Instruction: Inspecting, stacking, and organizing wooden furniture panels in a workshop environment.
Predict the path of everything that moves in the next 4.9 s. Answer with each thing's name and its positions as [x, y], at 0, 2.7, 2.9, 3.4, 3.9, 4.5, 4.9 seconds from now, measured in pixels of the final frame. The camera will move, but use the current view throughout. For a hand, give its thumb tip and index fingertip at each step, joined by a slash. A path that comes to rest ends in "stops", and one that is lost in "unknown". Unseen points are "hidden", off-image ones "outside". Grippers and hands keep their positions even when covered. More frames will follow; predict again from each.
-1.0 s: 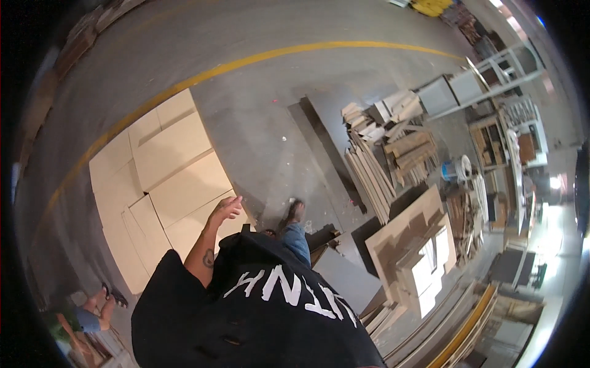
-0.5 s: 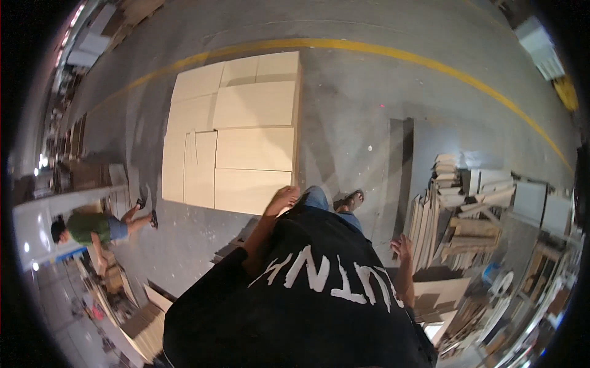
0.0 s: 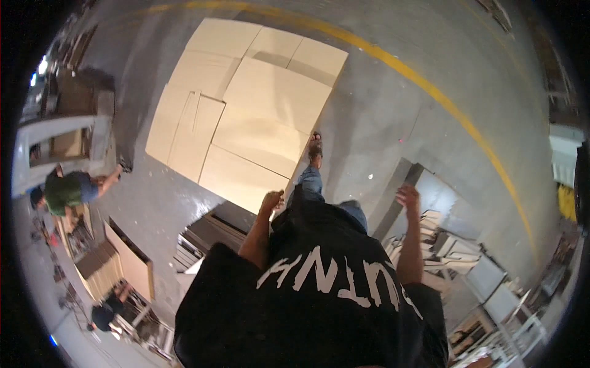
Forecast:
bundle of light wooden panels: [278, 95] [303, 104] [310, 108] [314, 110] [343, 120] [403, 39] outside
left hand: [282, 189]/[281, 193] [247, 92]/[243, 101] [262, 98]/[259, 108] [264, 100]/[261, 106] [282, 106]/[278, 108] [318, 19]/[312, 18] outside
right hand: [407, 188]/[403, 185] [348, 143]/[348, 144] [365, 145]/[369, 146] [368, 142]/[364, 146] [391, 163]/[388, 168] [464, 117]/[468, 112] [469, 41]/[470, 38]

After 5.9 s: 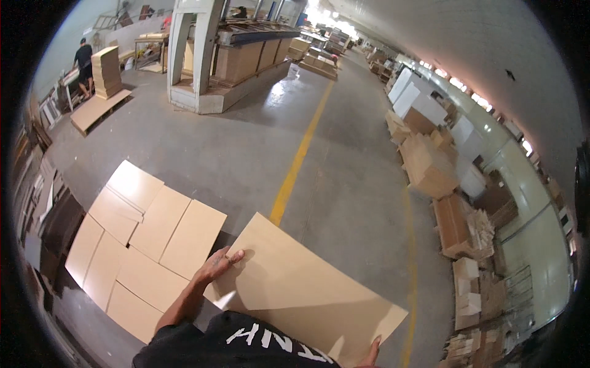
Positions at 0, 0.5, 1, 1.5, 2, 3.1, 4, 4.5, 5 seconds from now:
bundle of light wooden panels: [302, 290] [307, 194] [250, 132] [214, 93] [186, 73] [145, 60] [149, 49] [156, 45] [172, 40]
left hand: [244, 254]/[242, 255] [247, 168]/[242, 180] [205, 127]/[203, 139] [179, 94]/[177, 103] [161, 77]/[159, 87] [123, 66]/[125, 72] [131, 52]/[128, 59] [142, 43]/[141, 48] [163, 36]/[162, 41]
right hand: [376, 340]/[372, 339] [378, 218]/[376, 225] [315, 132]/[314, 133] [261, 85]/[260, 93] [220, 62]/[219, 69] [168, 49]/[168, 56] [168, 43]/[169, 49] [175, 42]/[176, 47] [185, 40]/[185, 45]

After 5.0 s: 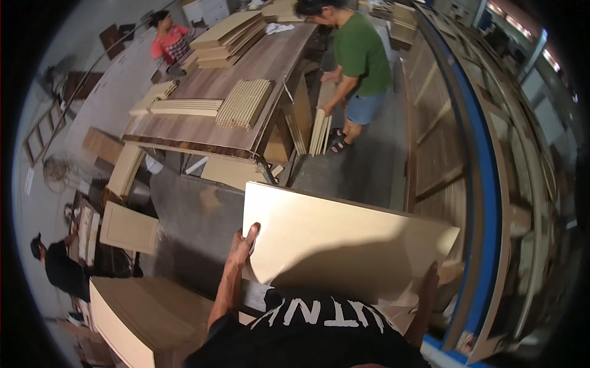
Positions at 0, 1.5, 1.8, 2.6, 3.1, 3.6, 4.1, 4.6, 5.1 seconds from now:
bundle of light wooden panels: [343, 247] [244, 123] [252, 122] [252, 115] [277, 82] [293, 59] [292, 40] [248, 7] [223, 25]
left hand: [254, 227]/[253, 227] [207, 222]/[201, 228] [196, 205]/[198, 214] [210, 212]/[200, 217] [243, 150]/[230, 156] [252, 96]/[245, 108] [262, 62]/[264, 72] [222, 23]/[213, 30] [195, 45]/[194, 52]
right hand: [432, 263]/[424, 268] [275, 84]/[282, 96] [291, 89]/[296, 100] [285, 78]/[288, 91] [300, 60]/[302, 69] [326, 44]/[328, 53] [316, 31]/[318, 38] [264, 1]/[264, 10] [241, 16]/[239, 17]

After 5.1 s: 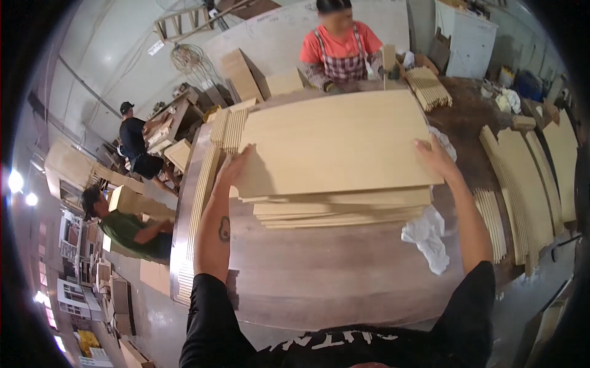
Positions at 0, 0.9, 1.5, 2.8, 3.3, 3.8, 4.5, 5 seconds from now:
bundle of light wooden panels: [334, 144] [341, 158] [341, 158] hidden hidden hidden hidden hidden
left hand: [250, 148]/[250, 155] [255, 178]/[249, 168] outside/[401, 366] [545, 307]/[545, 299] unknown
right hand: [416, 144]/[423, 135] [460, 220]/[453, 212] outside [483, 358]/[482, 356] [491, 349]/[488, 349] unknown

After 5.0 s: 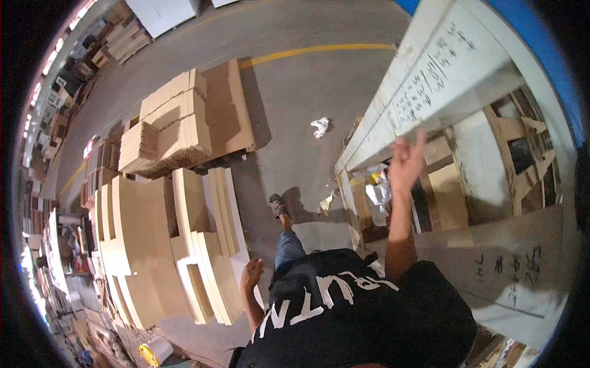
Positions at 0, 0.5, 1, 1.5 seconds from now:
left hand: [260, 260]/[260, 260] [246, 120]/[248, 119] [357, 45]/[367, 45] outside/[397, 3]
right hand: [398, 146]/[412, 134] [467, 78]/[498, 110] [479, 108]/[497, 139] [490, 166]/[493, 174]

